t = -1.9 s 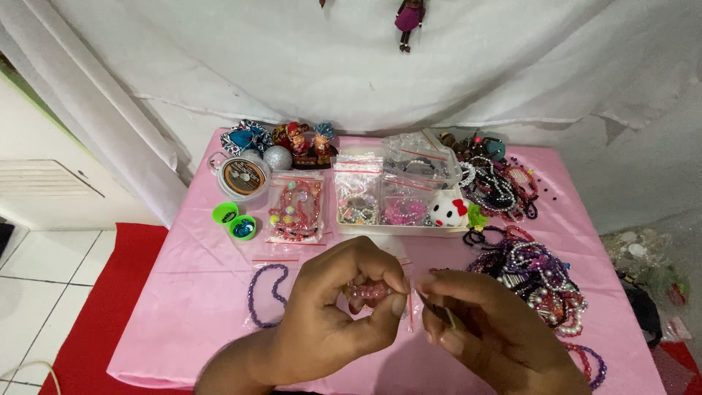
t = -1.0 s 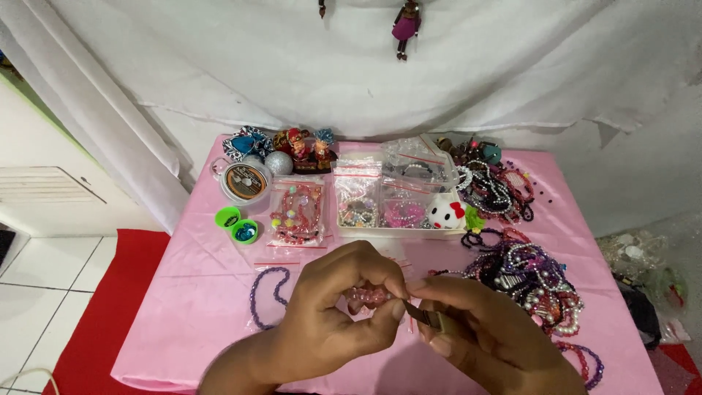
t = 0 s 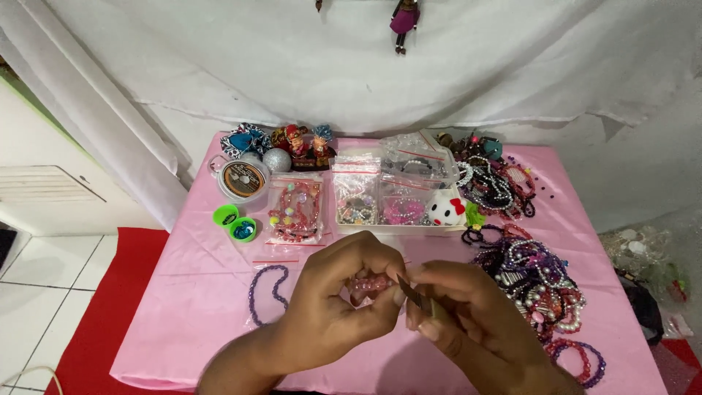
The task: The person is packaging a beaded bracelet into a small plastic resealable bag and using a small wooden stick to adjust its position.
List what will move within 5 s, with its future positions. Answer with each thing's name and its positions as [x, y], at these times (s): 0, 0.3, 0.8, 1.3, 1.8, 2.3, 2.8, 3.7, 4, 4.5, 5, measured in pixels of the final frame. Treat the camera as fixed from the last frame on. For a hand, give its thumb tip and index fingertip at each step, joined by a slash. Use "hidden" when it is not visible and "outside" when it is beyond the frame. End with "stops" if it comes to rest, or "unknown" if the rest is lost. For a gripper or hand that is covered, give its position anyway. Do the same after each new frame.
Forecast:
pink beaded bracelet with a yellow bead: [372, 285] [369, 285] [367, 291] [364, 292] [362, 286] [366, 282] [367, 280] [367, 271] [369, 270] [367, 271] [368, 280]
beige utility knife: [430, 307] [432, 320] [434, 321] [431, 315] [424, 308] [428, 302] [426, 301] [426, 295] [428, 293] [443, 320] [430, 302]
left hand: [401, 288]/[399, 277] [400, 287]/[397, 284] [395, 299]/[394, 288] [400, 298]/[393, 290] [395, 289]/[391, 286] [397, 285]/[391, 278] [397, 282]/[390, 278] [394, 276]/[389, 266] [396, 274]/[392, 267] [395, 273]/[392, 267] [399, 285]/[394, 275]
right hand: [433, 325]/[415, 275] [434, 332]/[412, 273] [434, 339]/[414, 284] [430, 334]/[411, 285] [422, 327]/[407, 278] [426, 319]/[409, 272] [426, 322]/[409, 271] [420, 308]/[409, 263] [419, 307]/[408, 260] [427, 314]/[406, 258] [429, 315]/[403, 269]

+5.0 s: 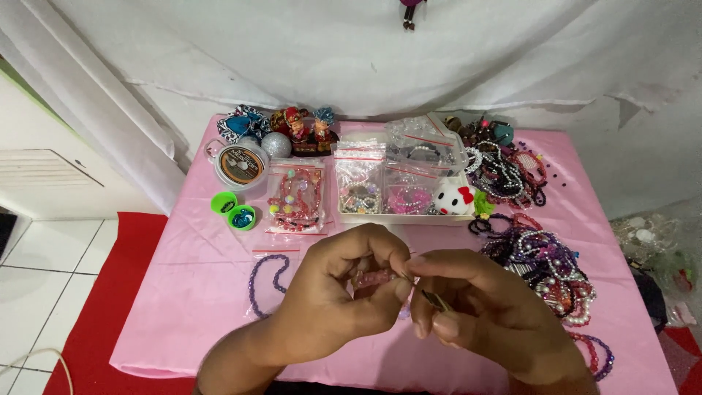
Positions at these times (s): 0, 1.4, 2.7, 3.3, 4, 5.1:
pink beaded bracelet with a yellow bead: [373, 280] [371, 268] [371, 278] [371, 279] [373, 278] [405, 280]
beige utility knife: [441, 306] [459, 313] [447, 303] [446, 305] [456, 298] [498, 288]
left hand: [406, 286]/[401, 276] [403, 272]/[401, 265] [405, 284]/[400, 277] [406, 283]/[400, 278] [408, 286]/[405, 281] [414, 280]/[421, 246]
right hand: [440, 320]/[411, 269] [449, 312]/[415, 242] [439, 325]/[414, 253] [444, 327]/[417, 252] [449, 312]/[432, 272] [452, 293]/[444, 272]

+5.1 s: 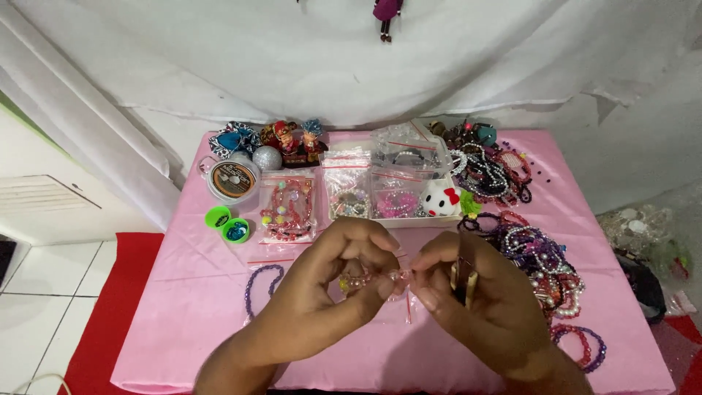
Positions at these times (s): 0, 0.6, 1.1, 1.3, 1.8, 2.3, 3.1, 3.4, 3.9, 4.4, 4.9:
pink beaded bracelet with a yellow bead: [378, 281] [375, 280] [387, 277] [395, 275] [374, 269] [379, 271] [383, 277] [384, 281] [387, 286] [417, 266] [387, 231]
beige utility knife: [465, 283] [458, 285] [433, 292] [433, 300] [415, 297] [394, 291] [406, 293] [411, 294] [412, 302] [456, 272] [391, 255]
left hand: [387, 281]/[391, 248] [395, 299]/[392, 266] [381, 266]/[398, 284] [387, 273]/[397, 277] [385, 271]/[387, 259] [379, 256]/[379, 254] [379, 258]/[384, 260] [379, 256]/[379, 259] [377, 251]/[381, 260] [394, 275]/[401, 243] [380, 227]/[390, 222]
right hand: [423, 291]/[416, 271] [421, 279]/[408, 268] [418, 268]/[408, 264] [416, 267]/[406, 262] [411, 258]/[402, 256] [401, 258]/[397, 253] [408, 264]/[400, 262] [410, 261]/[400, 264] [407, 257]/[404, 263] [454, 222]/[446, 223] [393, 259]/[386, 221]

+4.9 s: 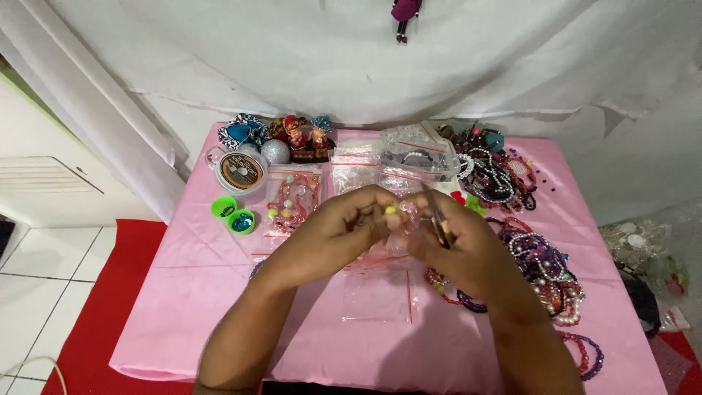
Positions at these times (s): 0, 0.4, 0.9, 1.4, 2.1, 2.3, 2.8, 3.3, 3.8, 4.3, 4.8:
pink beaded bracelet with a yellow bead: [401, 225] [394, 224] [373, 223] [366, 259] [371, 302] [373, 295] [445, 243] [441, 233] [433, 241] [462, 237] [412, 242]
beige utility knife: [441, 230] [466, 236] [467, 209] [437, 283] [451, 317] stops
small clear zip bag with a red seal: [377, 296] [377, 296] [377, 296] [377, 296] [377, 296] [377, 296] [377, 296] [394, 281] [377, 259] [404, 253] [379, 258]
left hand: [395, 220]/[405, 216] [371, 226]/[380, 199] [365, 207]/[393, 212] [361, 255]/[377, 233] [360, 311]/[389, 290] [357, 309]/[383, 289] [378, 292]/[389, 283] [397, 306]/[396, 297] [363, 258]/[368, 255] [391, 260]/[372, 255] [392, 275]/[379, 268]
right hand: [406, 253]/[400, 215] [437, 212]/[430, 208] [433, 229]/[438, 184] [455, 307]/[438, 293] [390, 309]/[372, 276] [388, 292]/[373, 287] [440, 232]/[431, 218] [443, 220]/[435, 213] [445, 235]/[436, 224] [489, 224]/[478, 207] [428, 232]/[418, 217]

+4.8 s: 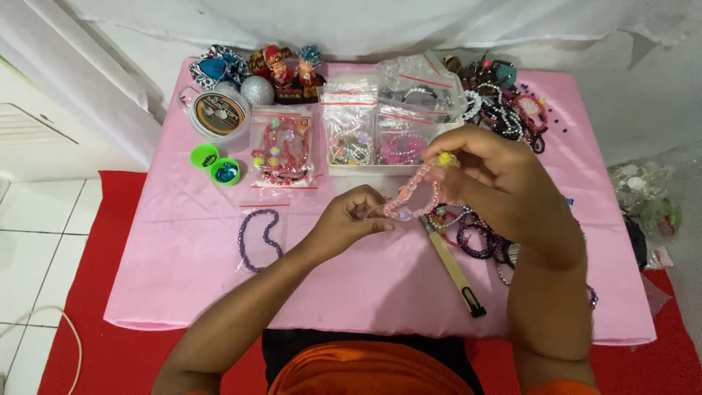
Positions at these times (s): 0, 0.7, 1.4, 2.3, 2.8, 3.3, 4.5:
pink beaded bracelet with a yellow bead: [417, 191] [406, 185] [388, 187] [390, 193] [390, 195] [386, 198] [378, 202]
left hand: [392, 225]/[378, 218] [383, 205]/[391, 208] [377, 184]/[384, 191] [374, 189]/[383, 182] [384, 194]/[391, 178] [376, 191]/[385, 189] [368, 189]/[377, 183]
right hand: [436, 179]/[425, 162] [419, 159]/[410, 157] [417, 168]/[401, 160] [405, 176]/[402, 169] [407, 169]/[386, 166] [396, 178]/[391, 163] [396, 165]/[385, 162]

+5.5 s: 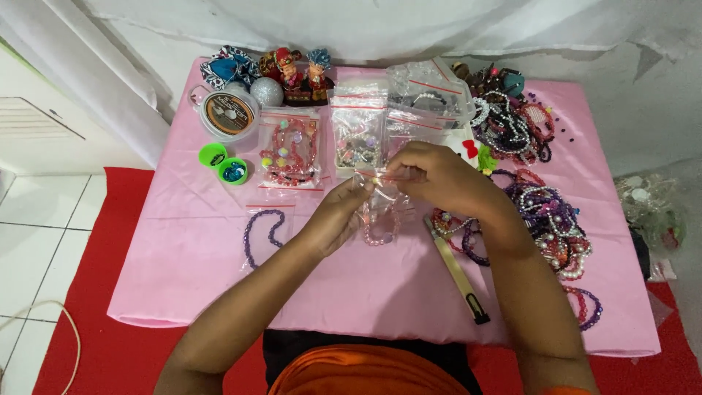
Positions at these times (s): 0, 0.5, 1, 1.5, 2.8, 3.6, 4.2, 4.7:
pink beaded bracelet with a yellow bead: [380, 211] [383, 200] [388, 195] [387, 206] [382, 215] [385, 228] [381, 215] [384, 210]
small clear zip bag with a red seal: [381, 208] [387, 192] [392, 190] [384, 199] [384, 212] [386, 223] [383, 212] [389, 207]
left hand: [369, 187]/[376, 187] [378, 194]/[381, 191] [379, 190]/[383, 191] [375, 191]/[373, 186] [377, 190]/[371, 194] [390, 201]/[384, 202] [371, 181]/[368, 184] [376, 197]/[371, 165]
right hand: [398, 184]/[388, 175] [412, 171]/[401, 163] [412, 158]/[400, 155] [407, 172]/[396, 160] [383, 192]/[390, 195] [397, 207]/[398, 210] [408, 197]/[412, 202] [414, 186]/[425, 197]

